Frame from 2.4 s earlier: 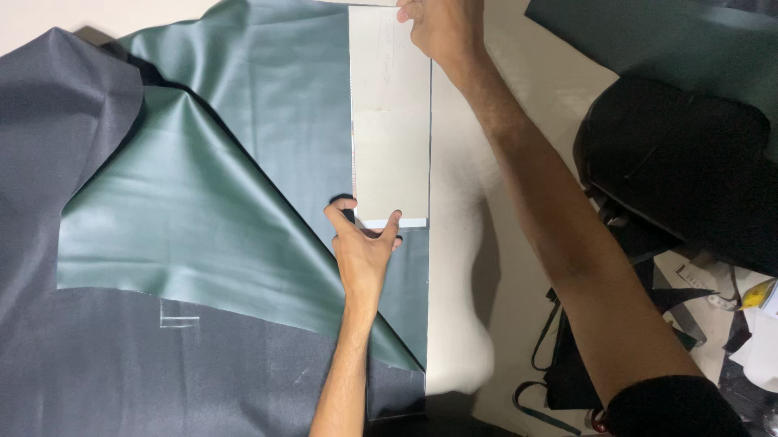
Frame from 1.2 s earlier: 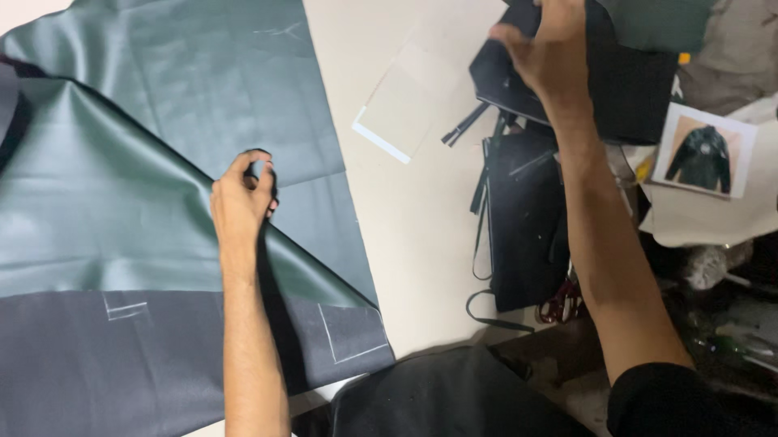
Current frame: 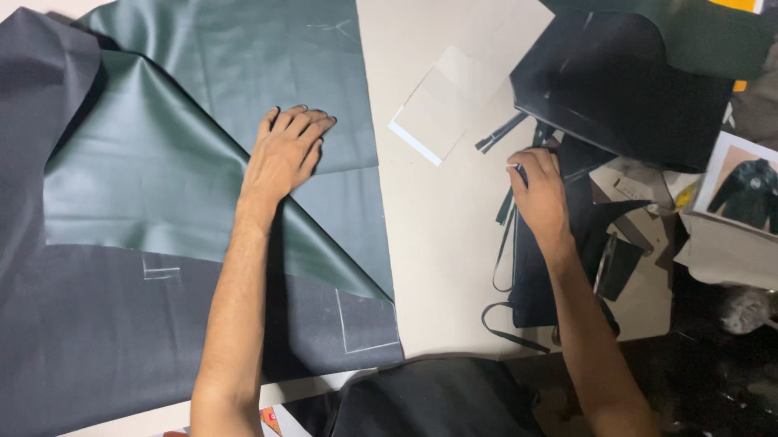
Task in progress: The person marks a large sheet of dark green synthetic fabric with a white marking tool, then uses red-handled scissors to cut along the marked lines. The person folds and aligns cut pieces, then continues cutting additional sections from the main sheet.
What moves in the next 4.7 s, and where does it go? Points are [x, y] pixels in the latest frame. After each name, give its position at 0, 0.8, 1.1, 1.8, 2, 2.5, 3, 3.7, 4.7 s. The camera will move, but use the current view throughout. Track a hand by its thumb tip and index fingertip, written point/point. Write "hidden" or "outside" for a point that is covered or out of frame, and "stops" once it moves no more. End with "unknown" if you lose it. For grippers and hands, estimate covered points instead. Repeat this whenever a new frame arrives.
rectangular green fabric piece: [337, 79] [337, 79] [337, 79] [337, 79] [337, 79] [337, 79] [337, 79] [337, 79] [353, 75]
white marking chalk: [519, 169] [325, 177] [322, 179] [375, 173] [399, 170] [326, 180] [319, 176] [355, 149] [340, 174]
left hand: [318, 141]/[330, 119] [312, 142]/[335, 132] [334, 149]/[335, 137] [336, 152]/[337, 140] [336, 153]/[337, 140] [317, 145]/[335, 140] [312, 148]/[335, 140] [314, 148]/[335, 138] [406, 96]/[374, 65]
right hand: [507, 170]/[509, 159] [329, 182]/[326, 175] [330, 189]/[326, 183] [381, 182]/[377, 176] [401, 175]/[398, 169] [331, 183]/[328, 177] [325, 184]/[320, 178] [354, 149]/[350, 139] [345, 175]/[346, 176]

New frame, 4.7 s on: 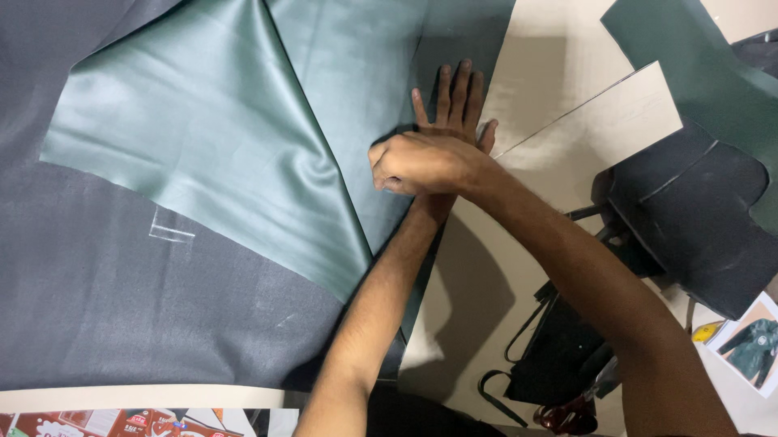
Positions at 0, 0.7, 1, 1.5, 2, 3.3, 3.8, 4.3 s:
rectangular green fabric piece: [455, 91] [453, 93] [453, 92] [458, 88] [467, 50] [495, 1] [459, 75] [471, 66]
white marking chalk: [387, 181] [383, 181] [381, 188] [386, 175] [398, 120] [413, 78] [430, 42] [475, 160]
left hand: [491, 123]/[475, 73] [499, 130]/[475, 81] [500, 128]/[477, 79] [503, 128]/[481, 78] [510, 126]/[484, 78] [510, 131]/[485, 89] [511, 135]/[490, 84] [513, 136]/[492, 87]
right hand: [391, 185]/[392, 186] [402, 176]/[404, 182] [396, 179]/[397, 184] [407, 138]/[407, 130] [419, 126]/[422, 128] [421, 85]/[442, 83] [447, 36]/[464, 44] outside

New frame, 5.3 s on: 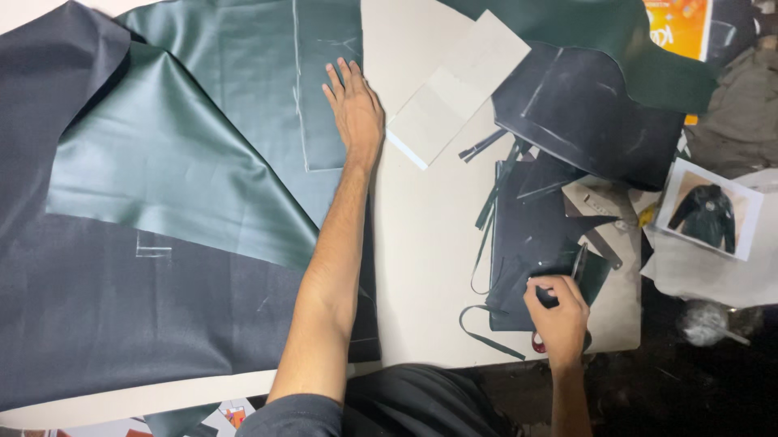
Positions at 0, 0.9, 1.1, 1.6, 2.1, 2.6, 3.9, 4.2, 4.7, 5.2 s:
rectangular green fabric piece: [331, 83] [427, 98] [419, 80] stops
large dark green fabric sheet: [170, 164] [170, 164] [170, 164] [170, 164] [170, 164] [101, 256] [150, 275] [153, 276] stops
red-handled scissors: [574, 274] [574, 274] [574, 274] [531, 300] [555, 289] [499, 257] [366, 266] [364, 266] [356, 265] [355, 267]
left hand: [367, 86]/[353, 63] [431, 117]/[431, 82] [358, 185]/[349, 164] [327, 231]/[311, 206] [336, 275]/[323, 245] [337, 275]/[318, 264] [340, 274]/[330, 270] stops
right hand: [529, 288]/[533, 279] [533, 278]/[541, 269] [526, 299]/[538, 285] [527, 295]/[545, 284] [529, 319]/[547, 312] [495, 293]/[498, 294] [401, 271]/[424, 269] [398, 269]/[423, 268] [394, 270]/[422, 266] [386, 274]/[416, 269]

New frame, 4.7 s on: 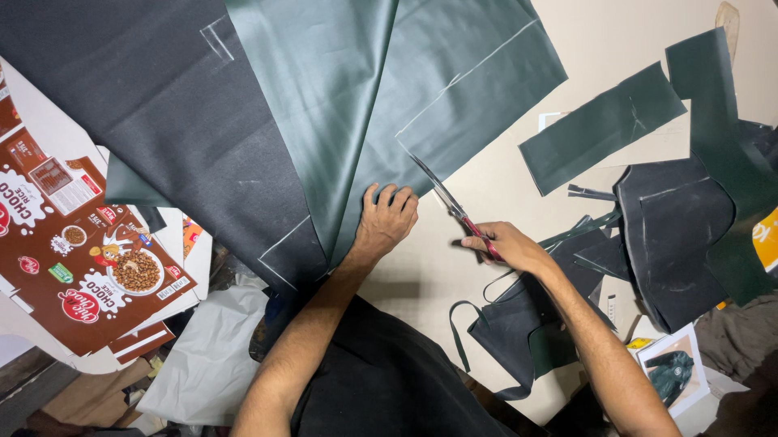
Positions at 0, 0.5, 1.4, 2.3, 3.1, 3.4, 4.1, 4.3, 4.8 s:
large dark green fabric sheet: [304, 61] [307, 60] [308, 65] [319, 60] [325, 54] [339, 58] [340, 56] [336, 52] [318, 52]
red-handled scissors: [456, 211] [445, 207] [416, 183] [466, 238] [473, 256] [503, 304] [512, 338] [464, 286] [395, 156]
left hand: [414, 206]/[412, 196] [413, 207]/[411, 198] [411, 205]/[408, 198] [371, 171]/[377, 155] [397, 187]/[410, 186] [406, 188]/[422, 184] [423, 199]/[436, 195] [385, 165]/[403, 161] [339, 147]/[363, 144]
right hand: [462, 241]/[482, 257] [458, 238]/[481, 255] [446, 224]/[471, 243] [413, 286]/[410, 307] [392, 287]/[376, 294] [401, 317]/[386, 334] [400, 332]/[385, 353] [369, 299]/[359, 321] [336, 236]/[320, 252]

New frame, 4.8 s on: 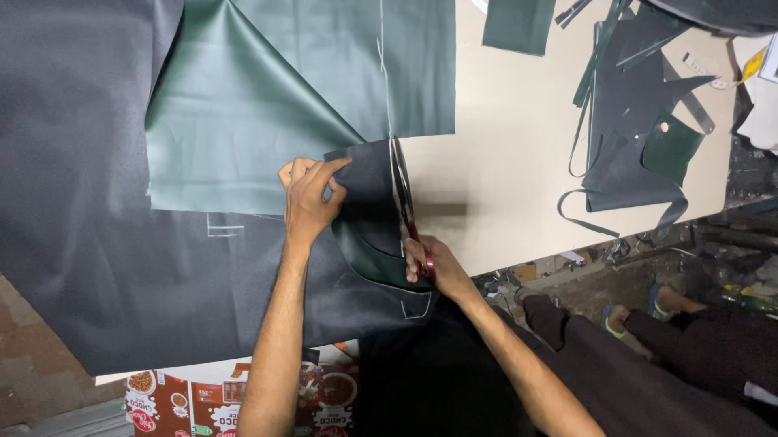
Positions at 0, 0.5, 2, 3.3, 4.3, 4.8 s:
red-handled scissors: [406, 209] [394, 193] [393, 193] [392, 159] [386, 125] [386, 116]
right hand: [406, 239]/[408, 259] [390, 221]/[387, 234] [385, 213]/[395, 246] [385, 179]/[398, 213] [381, 144]/[390, 181] [378, 138]/[392, 175]

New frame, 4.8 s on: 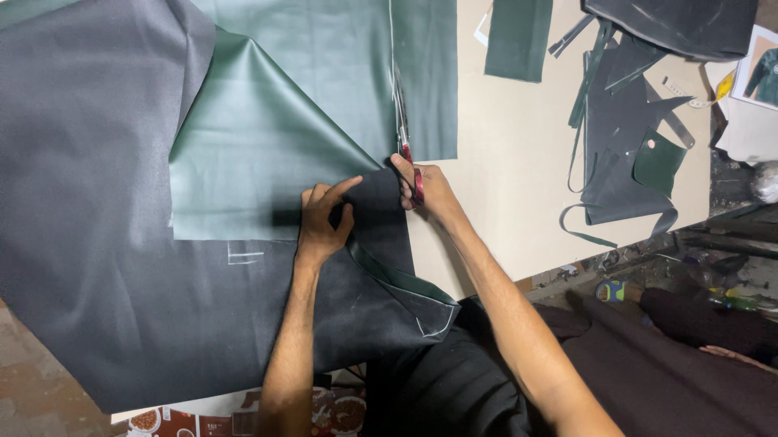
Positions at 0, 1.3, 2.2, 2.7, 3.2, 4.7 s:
rectangular green fabric piece: [520, 27] [520, 27] [520, 27] [520, 27] [520, 27] [714, 8]
large dark green fabric sheet: [259, 168] [255, 165] [251, 162] [249, 158] [245, 151] [269, 155]
red-handled scissors: [402, 134] [397, 91] [390, 53] [390, 27] [389, 14] [600, 165]
left hand: [348, 207]/[359, 181] [348, 207]/[357, 178] [347, 204]/[354, 177] [346, 202]/[354, 174] [340, 193]/[350, 167] [524, 191]/[504, 175]
right hand: [396, 155]/[409, 189] [389, 107]/[402, 143] [382, 69]/[394, 108] [383, 41]/[394, 87] [377, 26]/[392, 67] [525, 89]/[533, 68]

